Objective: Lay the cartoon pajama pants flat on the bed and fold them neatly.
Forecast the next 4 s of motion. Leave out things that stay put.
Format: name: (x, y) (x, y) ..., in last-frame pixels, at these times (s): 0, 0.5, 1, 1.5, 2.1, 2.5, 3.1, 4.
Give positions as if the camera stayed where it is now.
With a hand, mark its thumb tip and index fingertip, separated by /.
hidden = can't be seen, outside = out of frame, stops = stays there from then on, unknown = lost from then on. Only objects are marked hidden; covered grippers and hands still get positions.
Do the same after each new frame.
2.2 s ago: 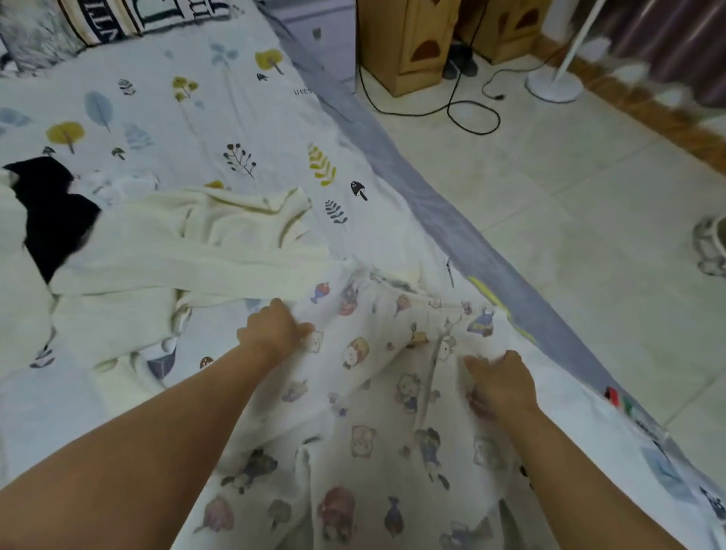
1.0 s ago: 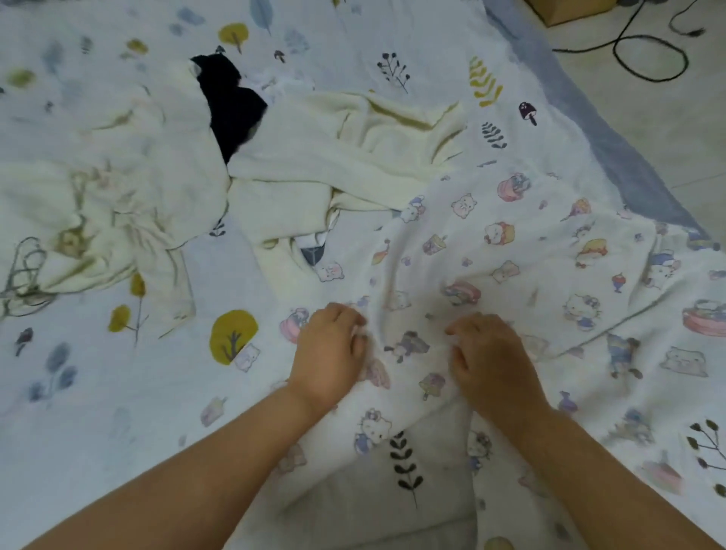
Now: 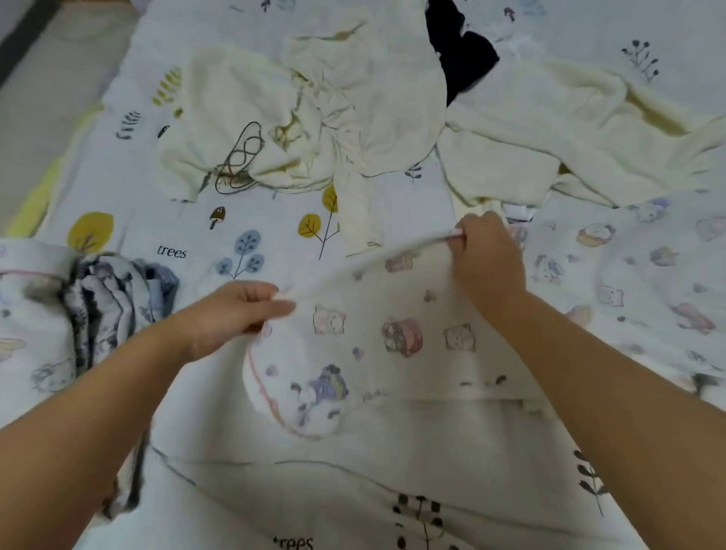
cartoon print pajama pants: (601, 295) (582, 310) (562, 318) (531, 291) (519, 280) (545, 291) (599, 323) (682, 412)
left hand: (294, 311)/(283, 325) (258, 279)/(269, 281) (241, 309)/(254, 339) (230, 245)/(236, 246) (236, 292)/(224, 274) (319, 301)/(302, 264) (491, 400)/(493, 383) outside
right hand: (456, 228)/(461, 228) (416, 397)/(416, 354) (416, 348)/(417, 346) (409, 235)/(403, 232) (374, 287)/(393, 251) (373, 311)/(389, 277) (593, 434)/(550, 404) outside

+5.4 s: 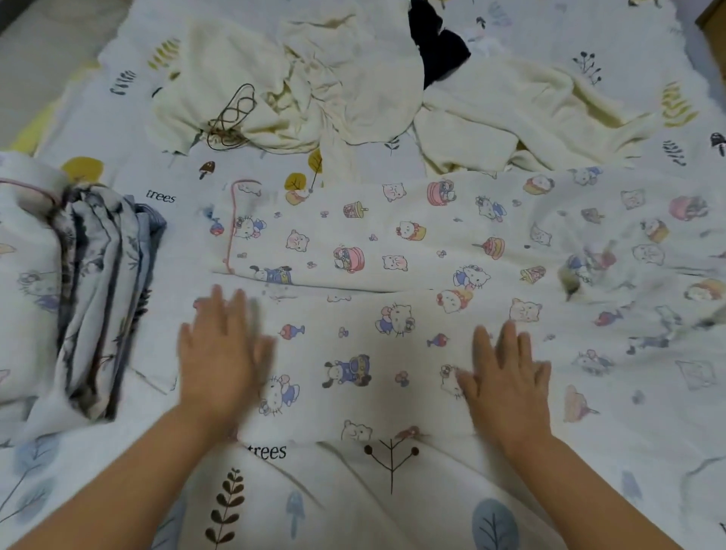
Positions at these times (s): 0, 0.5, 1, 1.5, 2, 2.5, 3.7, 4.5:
cartoon print pajama pants: (454, 295) (459, 299) (480, 293) (516, 301) (609, 243) (529, 254) (571, 272) (571, 281)
left hand: (267, 333)/(234, 295) (354, 336)/(358, 317) (535, 324)/(532, 316) (619, 394)/(614, 355) (610, 226)/(605, 235) (497, 208)/(488, 217) (579, 210)/(566, 218) (584, 255)/(567, 220)
right hand: (462, 363)/(486, 322) (485, 386)/(483, 380) (681, 369)/(645, 340) outside outside (711, 220)/(723, 226) outside (676, 265)/(710, 238)

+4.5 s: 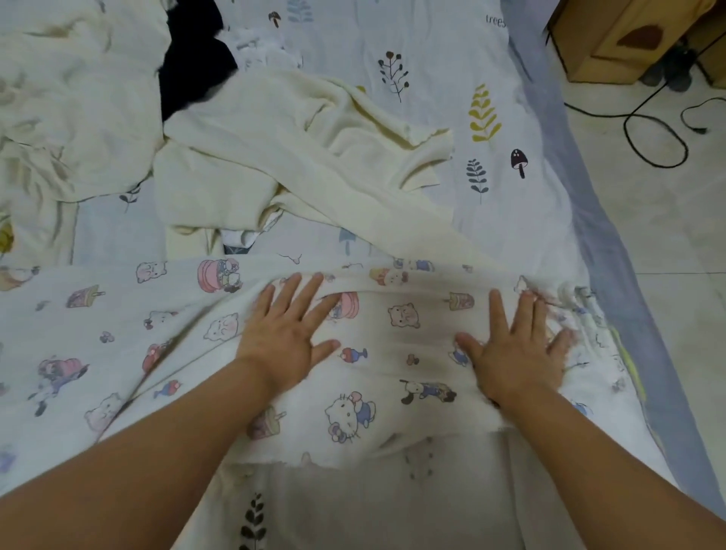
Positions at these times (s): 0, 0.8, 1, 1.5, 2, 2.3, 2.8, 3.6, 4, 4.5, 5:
cartoon print pajama pants: (335, 369) (238, 359) (183, 360) (217, 356) (137, 371) (157, 369) (196, 362) (189, 379) (163, 385) (184, 375) (208, 366)
left hand: (340, 337)/(333, 284) (53, 438)/(60, 405) outside outside outside outside outside outside outside outside outside
right hand: (462, 328)/(501, 288) (256, 404)/(248, 361) (176, 401)/(176, 347) (131, 337)/(155, 275) (134, 258)/(160, 268) (116, 288)/(157, 240) (114, 374)/(129, 323) (213, 262)/(225, 266) (157, 279)/(177, 279) (74, 368)/(107, 311) (90, 384)/(105, 330)

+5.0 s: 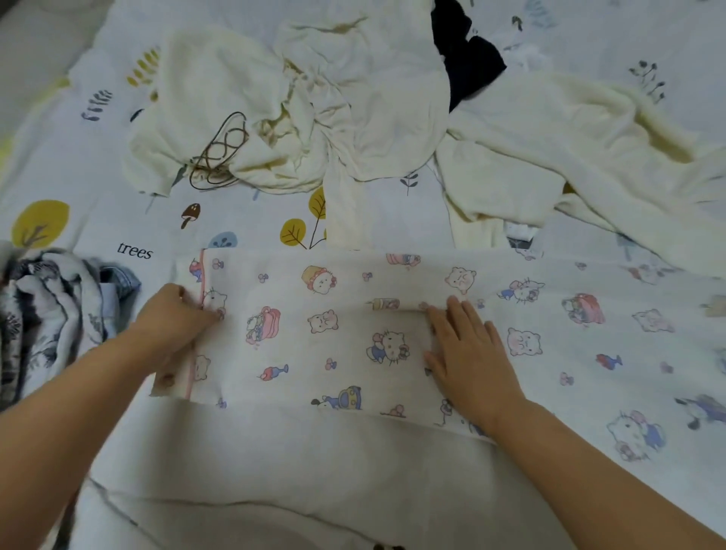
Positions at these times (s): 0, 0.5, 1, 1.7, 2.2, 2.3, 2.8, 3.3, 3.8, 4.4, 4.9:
cartoon print pajama pants: (516, 346) (694, 366) (661, 363) (634, 348) (635, 355) (631, 355) (606, 351) (600, 354) (613, 359) (605, 355) (642, 363)
left hand: (222, 308)/(197, 301) (533, 271)/(519, 203) (521, 364)/(516, 335) (485, 230)/(471, 243) (470, 230)/(463, 244) (483, 242)/(468, 231) (498, 330)/(460, 279) (388, 292)/(372, 269) (508, 356)/(502, 303) (645, 389)/(627, 344) (654, 387)/(621, 367)
right hand: (426, 344)/(431, 299) (570, 321)/(546, 320) (579, 360)/(592, 323) (611, 354)/(608, 366) (623, 395)/(642, 414) (624, 392)/(637, 402) (601, 345)/(614, 342) (579, 329)/(596, 308) (536, 355)/(550, 311) outside outside

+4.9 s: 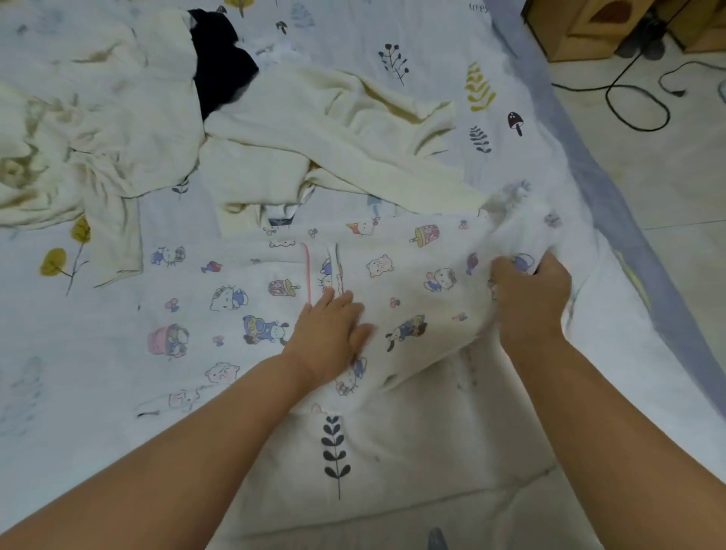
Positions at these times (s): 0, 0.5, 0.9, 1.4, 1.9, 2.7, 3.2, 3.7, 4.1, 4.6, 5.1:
cartoon print pajama pants: (352, 301) (227, 300) (198, 307) (200, 313) (208, 312) (181, 324) outside hidden hidden hidden outside
left hand: (368, 318)/(361, 309) (97, 212)/(178, 246) (129, 294)/(113, 278) (136, 314)/(103, 278) (208, 309)/(187, 266) (151, 319)/(138, 307) outside unknown
right hand: (499, 265)/(510, 266) (202, 364)/(189, 322) (300, 355)/(298, 292) (288, 387)/(285, 322) (265, 296)/(293, 254) (277, 298)/(303, 293) outside/(15, 203) unknown

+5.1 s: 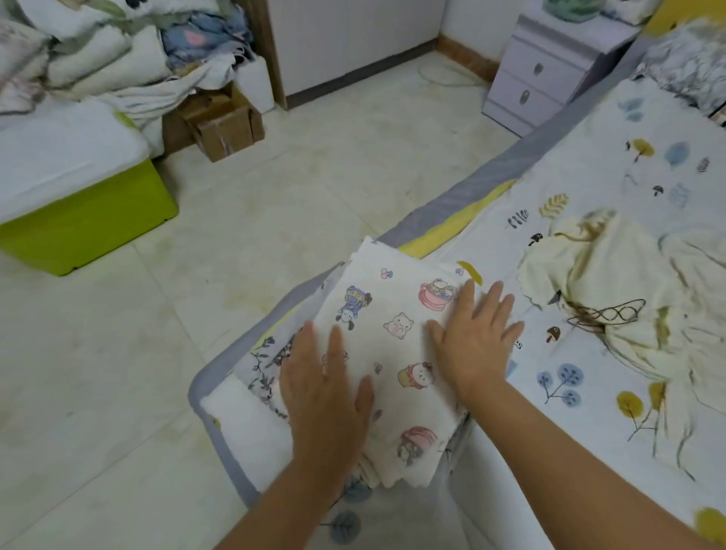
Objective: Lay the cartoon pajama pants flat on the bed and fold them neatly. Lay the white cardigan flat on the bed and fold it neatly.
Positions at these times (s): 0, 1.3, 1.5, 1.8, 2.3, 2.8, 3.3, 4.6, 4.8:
cartoon print pajama pants: (391, 357) (471, 404) (471, 404) (471, 404) (471, 404) hidden hidden hidden hidden
left hand: (368, 369)/(332, 330) (471, 369)/(463, 342) (589, 407)/(562, 373) outside outside outside outside unknown
right hand: (430, 317)/(471, 279) (538, 412)/(531, 402) (689, 480)/(668, 451) outside outside outside outside unknown

